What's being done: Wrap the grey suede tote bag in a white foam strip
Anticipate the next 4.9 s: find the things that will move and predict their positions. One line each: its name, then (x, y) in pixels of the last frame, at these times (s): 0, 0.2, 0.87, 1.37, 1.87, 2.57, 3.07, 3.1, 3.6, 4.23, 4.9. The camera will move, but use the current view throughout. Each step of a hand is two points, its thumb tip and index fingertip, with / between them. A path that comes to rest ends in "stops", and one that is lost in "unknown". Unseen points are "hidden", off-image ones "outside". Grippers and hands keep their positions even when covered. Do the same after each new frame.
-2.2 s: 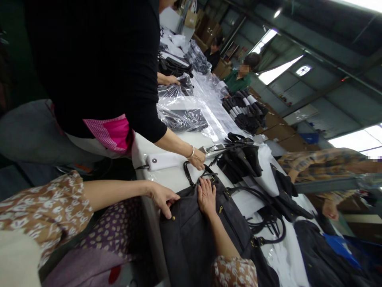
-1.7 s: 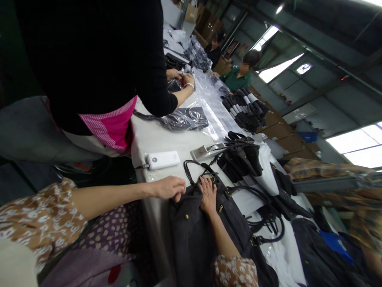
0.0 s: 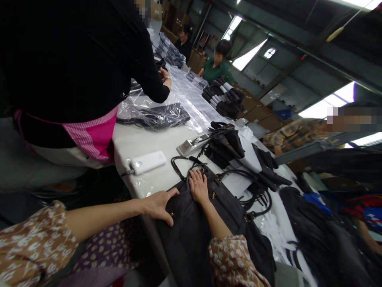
grey suede tote bag: (206, 225) (205, 225) (204, 226) (203, 236) (203, 233) (207, 232) (215, 216) (217, 214) (219, 216) (218, 233) (229, 217)
left hand: (172, 225)/(179, 200) (179, 217)/(181, 201) (167, 219)/(168, 202) (160, 214)/(161, 206) (162, 198)/(160, 200) (179, 213)/(183, 185) (202, 186)/(200, 186) (202, 186)/(200, 186) (208, 170)/(208, 170) (180, 199)/(181, 183) (185, 214)/(203, 207)
right hand: (190, 179)/(190, 171) (191, 179)/(190, 171) (191, 178)/(190, 171) (159, 218)/(165, 201) (172, 209)/(174, 201) (209, 191)/(204, 184) (199, 188)/(199, 177) (200, 188)/(200, 177) (192, 194)/(195, 180) stops

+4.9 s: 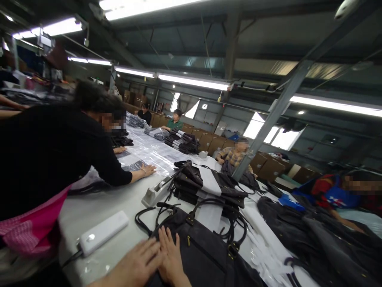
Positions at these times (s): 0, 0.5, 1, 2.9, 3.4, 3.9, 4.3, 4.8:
grey suede tote bag: (197, 255) outside outside (181, 266) (189, 255) outside outside outside
left hand: (147, 278)/(165, 256) outside outside unknown
right hand: (156, 246)/(157, 229) (181, 273)/(178, 255) outside (210, 215)/(209, 218) (211, 213)/(210, 217) (215, 237)/(216, 227) outside outside

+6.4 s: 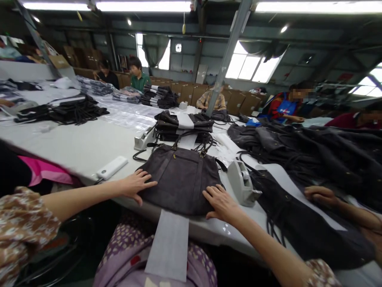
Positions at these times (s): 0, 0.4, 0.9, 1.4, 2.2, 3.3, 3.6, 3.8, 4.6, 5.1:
grey suede tote bag: (178, 179) (180, 176) (180, 174) (180, 174) (179, 172) (182, 174) (185, 176) (185, 176) (180, 171) (180, 175)
left hand: (144, 204)/(158, 182) (146, 192)/(148, 181) (151, 181)/(151, 176) (154, 181)/(154, 174) (150, 183)/(157, 177) (157, 185)/(162, 180) (152, 182)/(167, 177) (147, 182)/(157, 175) (164, 182)/(180, 179) (161, 189)/(178, 190)
right hand: (208, 218)/(203, 195) (209, 207)/(211, 195) (204, 199)/(209, 186) (189, 187)/(196, 184) (200, 197)/(203, 191) (178, 197)/(172, 187) (158, 201)/(155, 189) (159, 202)/(155, 190) (201, 200)/(200, 184) (213, 208)/(204, 196)

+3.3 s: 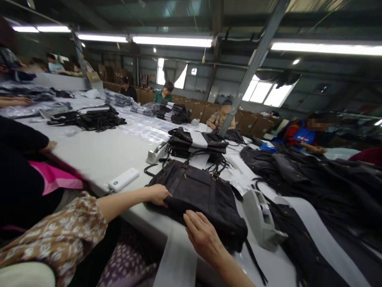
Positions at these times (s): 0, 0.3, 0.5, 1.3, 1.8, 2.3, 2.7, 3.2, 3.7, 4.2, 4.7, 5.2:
left hand: (166, 208)/(171, 203) (161, 204)/(176, 199) (156, 202)/(167, 196) (173, 205)/(191, 204) (168, 213)/(187, 217) (176, 216)/(188, 219) (152, 199)/(152, 184) (155, 194)/(153, 189) (148, 193)/(153, 185) (145, 193)/(152, 194) (152, 186)/(154, 179) (160, 177)/(159, 182)
right hand: (190, 228)/(183, 215) (166, 229)/(164, 212) (166, 229)/(163, 213) (214, 235)/(213, 214) (226, 247)/(216, 229) (190, 199)/(188, 199) (176, 207)/(175, 196) (176, 207)/(175, 197) (176, 207)/(175, 197) (175, 207)/(174, 197) stops

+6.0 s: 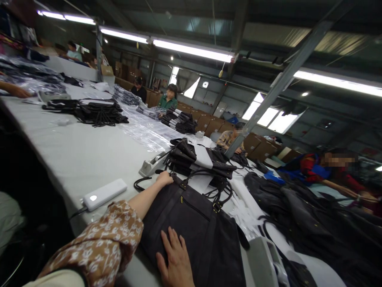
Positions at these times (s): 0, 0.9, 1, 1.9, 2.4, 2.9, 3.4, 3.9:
grey suede tote bag: (194, 235) (189, 235) (188, 232) (186, 238) (185, 239) (188, 237) (186, 223) (182, 223)
right hand: (160, 255)/(162, 232) (159, 253)/(162, 230) (159, 252)/(162, 229) (158, 252)/(161, 230) (138, 242)/(144, 221) (140, 252)/(144, 229) outside outside

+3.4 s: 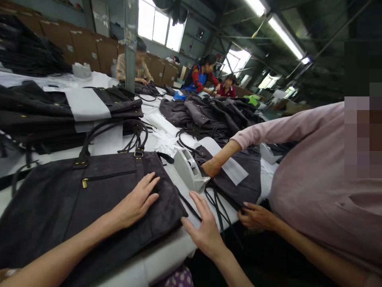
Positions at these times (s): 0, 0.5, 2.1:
grey suede tote bag: (90, 209) (99, 201) (103, 209)
left hand: (156, 195)/(161, 179) (166, 234)/(175, 209) (171, 236)/(176, 213)
right hand: (184, 219)/(187, 194) (181, 210)/(175, 209) (160, 215)/(158, 195)

